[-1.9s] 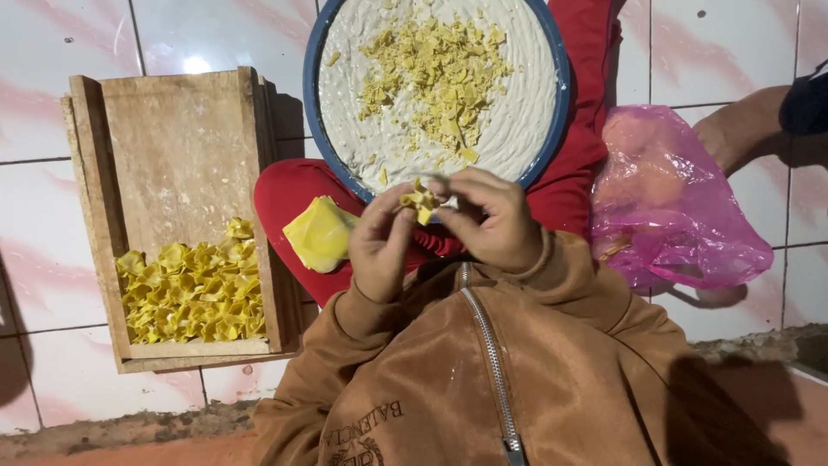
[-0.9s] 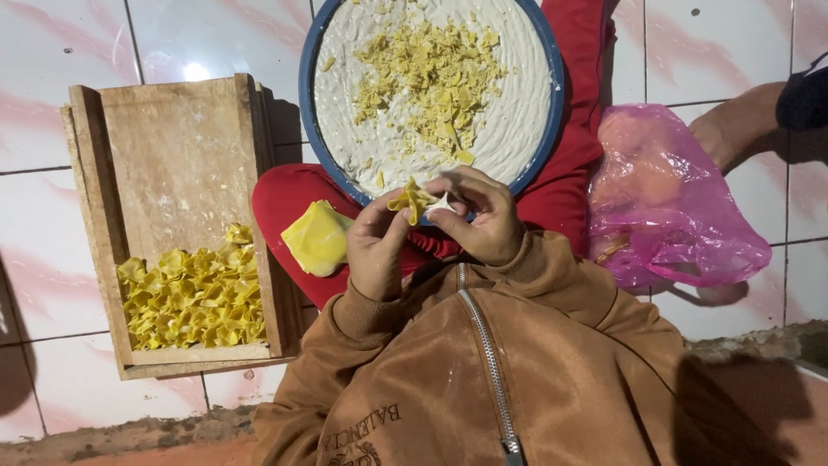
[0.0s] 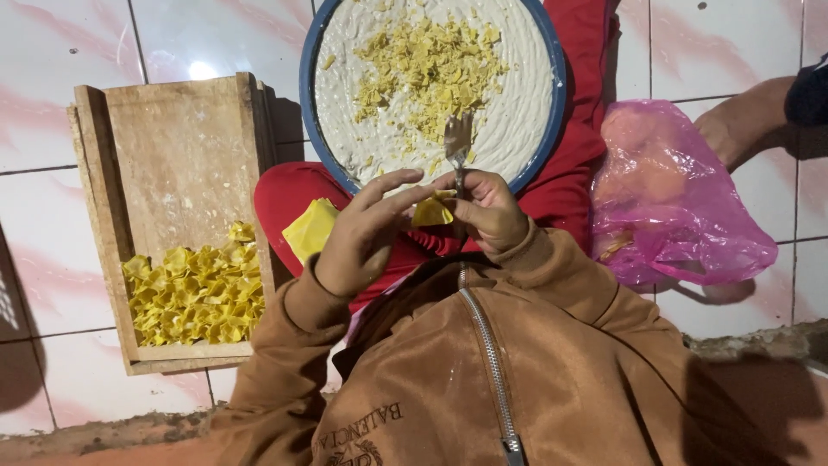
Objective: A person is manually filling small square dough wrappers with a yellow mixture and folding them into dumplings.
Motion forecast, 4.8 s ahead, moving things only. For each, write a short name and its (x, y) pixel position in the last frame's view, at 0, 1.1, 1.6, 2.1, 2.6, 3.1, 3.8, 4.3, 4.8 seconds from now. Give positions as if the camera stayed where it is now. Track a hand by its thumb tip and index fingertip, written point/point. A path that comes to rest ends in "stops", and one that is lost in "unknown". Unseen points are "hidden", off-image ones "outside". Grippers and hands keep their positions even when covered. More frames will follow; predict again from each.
metal fork: (459, 168) (456, 163) (461, 173) (461, 170) (461, 174) (465, 173) (465, 174) (468, 168) (451, 197)
yellow folded dumpling: (433, 210) (306, 202) (204, 232) (222, 232) hidden hidden (225, 227) hidden hidden
left hand: (405, 215)/(431, 188) (302, 208)/(304, 206) (208, 234)/(201, 234) (226, 235)/(225, 233) (245, 225)/(238, 231) (246, 231)/(246, 228) (229, 231)/(211, 216) (260, 225)/(260, 224) (342, 252)/(343, 250)
right hand: (435, 200)/(430, 186) (443, 186)/(433, 182) (448, 195)/(440, 189) (450, 192)/(442, 188) (448, 195)/(440, 191) (450, 194)/(444, 190) (450, 197)/(443, 191) (462, 191)/(455, 173) (471, 205)/(456, 203)

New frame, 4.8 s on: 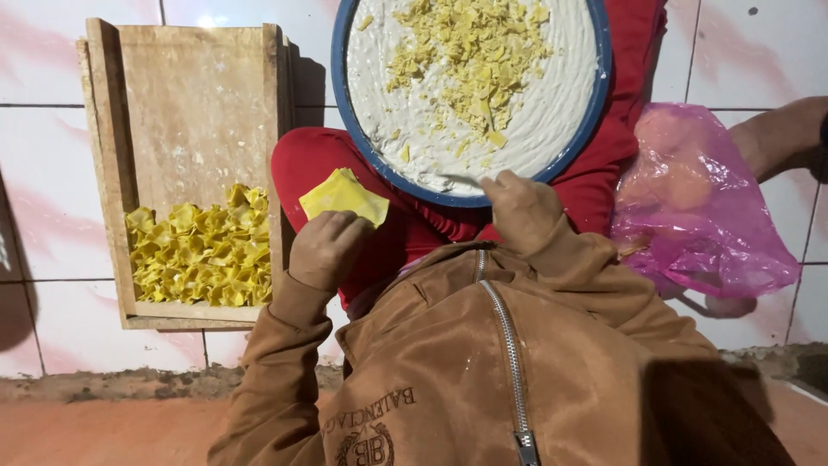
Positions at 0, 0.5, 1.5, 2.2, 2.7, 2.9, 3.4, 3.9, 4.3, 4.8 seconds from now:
metal fork: (479, 183) (479, 192) (448, 184) (463, 187) (483, 187) (471, 200) (469, 196) (484, 174) (478, 194) (483, 180)
yellow square dough wrapper: (343, 202) (335, 195) (411, 173) (406, 168) (419, 169) (434, 177) (456, 185) (432, 187) (447, 184) (447, 199)
left hand: (365, 227)/(365, 225) (293, 186)/(315, 177) (377, 158)/(401, 145) (371, 159)/(398, 146) (384, 143)/(416, 136) (399, 149)/(440, 147) (432, 167)/(478, 185) (439, 185)/(450, 159) (453, 187)/(457, 168) (451, 191)/(453, 174)
right hand: (499, 193)/(483, 189) (486, 190)/(479, 189) (463, 189)/(450, 179) (475, 193)/(468, 191) (471, 196)/(482, 182) (466, 196)/(462, 186) (457, 186)/(454, 169) (465, 171)/(472, 171) (460, 179)/(458, 185) (459, 181)/(459, 177)

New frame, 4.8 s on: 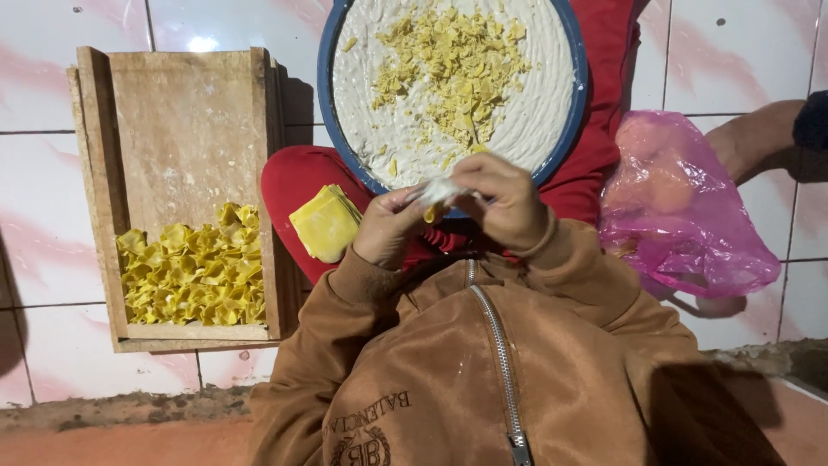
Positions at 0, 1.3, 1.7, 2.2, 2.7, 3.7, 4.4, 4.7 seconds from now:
metal fork: (466, 190) (480, 174) (471, 182) (452, 193) (479, 174) (462, 188) (455, 203) (448, 200)
yellow square dough wrapper: (432, 210) (449, 202) (452, 197) (431, 202) (239, 199) (245, 204) stops
yellow square dough wrapper: (325, 223) (325, 223) (325, 223) (325, 223) (325, 223) (320, 214) (320, 223) (289, 212)
left hand: (437, 202)/(438, 185) (447, 208)/(443, 186) (437, 211)/(442, 181) (427, 209)/(433, 180) (246, 192)/(234, 196) (355, 235)/(347, 241) (306, 236)/(309, 240) (262, 224)/(270, 217)
right hand: (442, 192)/(442, 188) (463, 203)/(461, 190) (459, 198)/(457, 189) (440, 198)/(438, 190) (465, 183)/(463, 183) (475, 196)/(469, 195) (461, 201)/(455, 204) (453, 202)/(445, 197)

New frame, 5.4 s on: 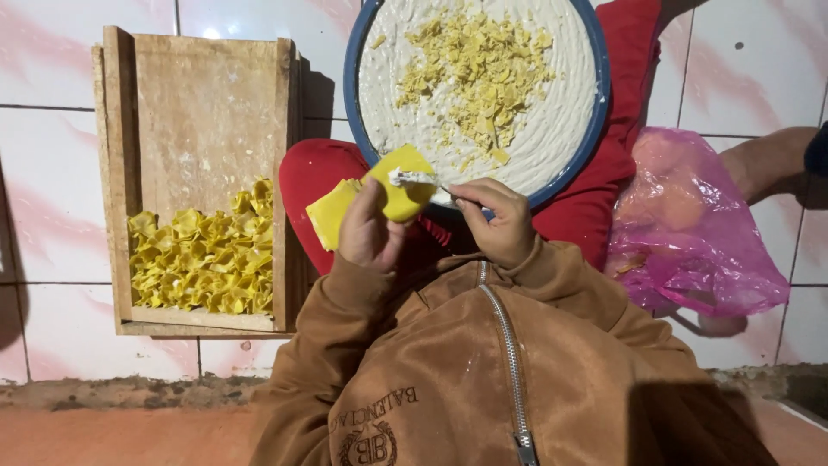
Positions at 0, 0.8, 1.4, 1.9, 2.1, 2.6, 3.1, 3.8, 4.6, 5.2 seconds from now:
metal fork: (442, 186) (483, 188) (475, 191) (481, 190) (480, 200) (490, 186) (493, 180) (470, 184) (492, 169) (495, 169)
yellow square dough wrapper: (402, 183) (428, 184) (443, 212) (444, 197) (447, 191) (450, 202) (466, 210) (465, 193) (235, 179) (245, 185)
left hand: (375, 175)/(387, 182) (393, 159)/(418, 156) (441, 171)/(467, 191) (448, 191)/(459, 169) (453, 197)/(457, 179) (440, 198)/(442, 183) (452, 210)/(455, 195) (452, 209)/(451, 183) (242, 174)/(232, 176) (240, 186)/(236, 192)
right hand: (458, 196)/(448, 189) (465, 197)/(474, 181) (459, 195)/(453, 183) (469, 183)/(466, 184) (462, 188)/(459, 191) (475, 190)/(473, 186) (485, 186)/(489, 206) (467, 193)/(464, 190) (485, 183)/(483, 182) (487, 181)/(485, 182)

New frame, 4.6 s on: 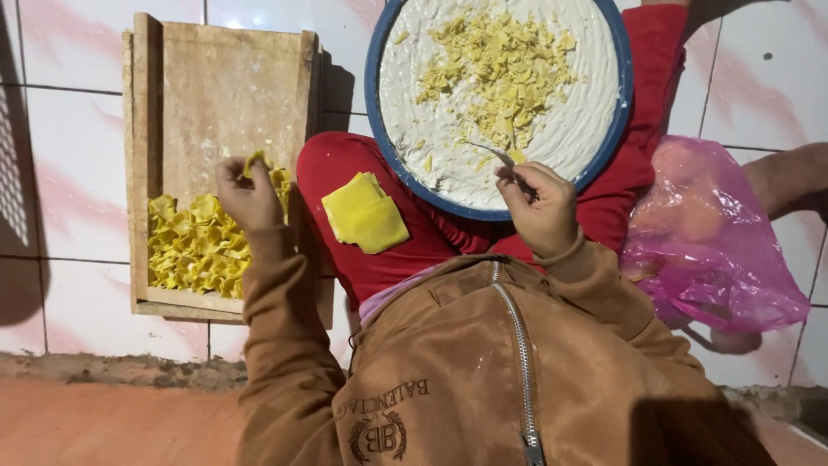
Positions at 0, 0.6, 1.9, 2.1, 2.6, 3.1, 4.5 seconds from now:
metal fork: (510, 164) (513, 165) (472, 181) (463, 190) (472, 179) (472, 185) (459, 189)
yellow square dough wrapper: (365, 214) (365, 214) (355, 204) (356, 199) (423, 189) (442, 184) (433, 180)
left hand: (262, 159)/(252, 160) (258, 172)/(253, 178) (334, 208)/(337, 204) (324, 206)/(331, 203) (410, 199)/(395, 183) (451, 212)/(445, 207) (397, 160)/(423, 156)
right hand: (502, 178)/(500, 177) (504, 176)/(502, 177) (480, 190)/(472, 185) (467, 193)/(462, 191) (452, 202)/(454, 195) (451, 195)/(456, 204) (477, 199)/(461, 182)

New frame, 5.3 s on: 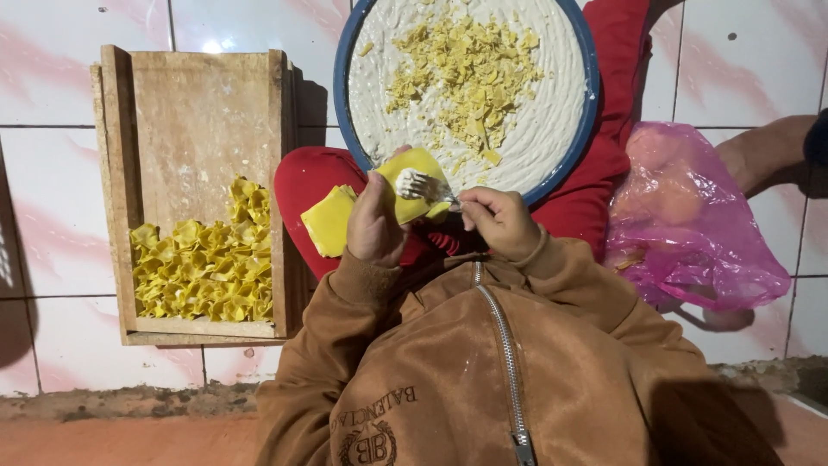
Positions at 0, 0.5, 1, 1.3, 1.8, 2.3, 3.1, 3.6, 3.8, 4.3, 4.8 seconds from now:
metal fork: (452, 198) (487, 181) (464, 205) (473, 189) (479, 193) (494, 178) (485, 170) (462, 176) (459, 179) (484, 167) (477, 184)
yellow square dough wrapper: (411, 183) (422, 177) (444, 187) (434, 203) (447, 186) (451, 195) (462, 191) (454, 189) (424, 198) (208, 207) hidden
yellow square dough wrapper: (439, 208) (413, 205) stops
left hand: (377, 166)/(407, 150) (385, 159)/(419, 152) (426, 173)/(457, 189) (420, 163)/(461, 174) (447, 188)/(452, 175) (446, 192)/(449, 178) (456, 198)/(455, 182) (454, 200)/(453, 174) (425, 205)/(426, 181) (209, 208)/(204, 214) (237, 197)/(237, 196)
right hand: (465, 203)/(454, 205) (476, 193)/(485, 185) (453, 193)/(452, 191) (461, 184)/(458, 183) (458, 189)/(457, 186) (471, 184)/(473, 171) (457, 205)/(470, 182) (462, 187)/(461, 188) (454, 193)/(455, 184) (475, 179)/(476, 182) (487, 192)/(482, 185)

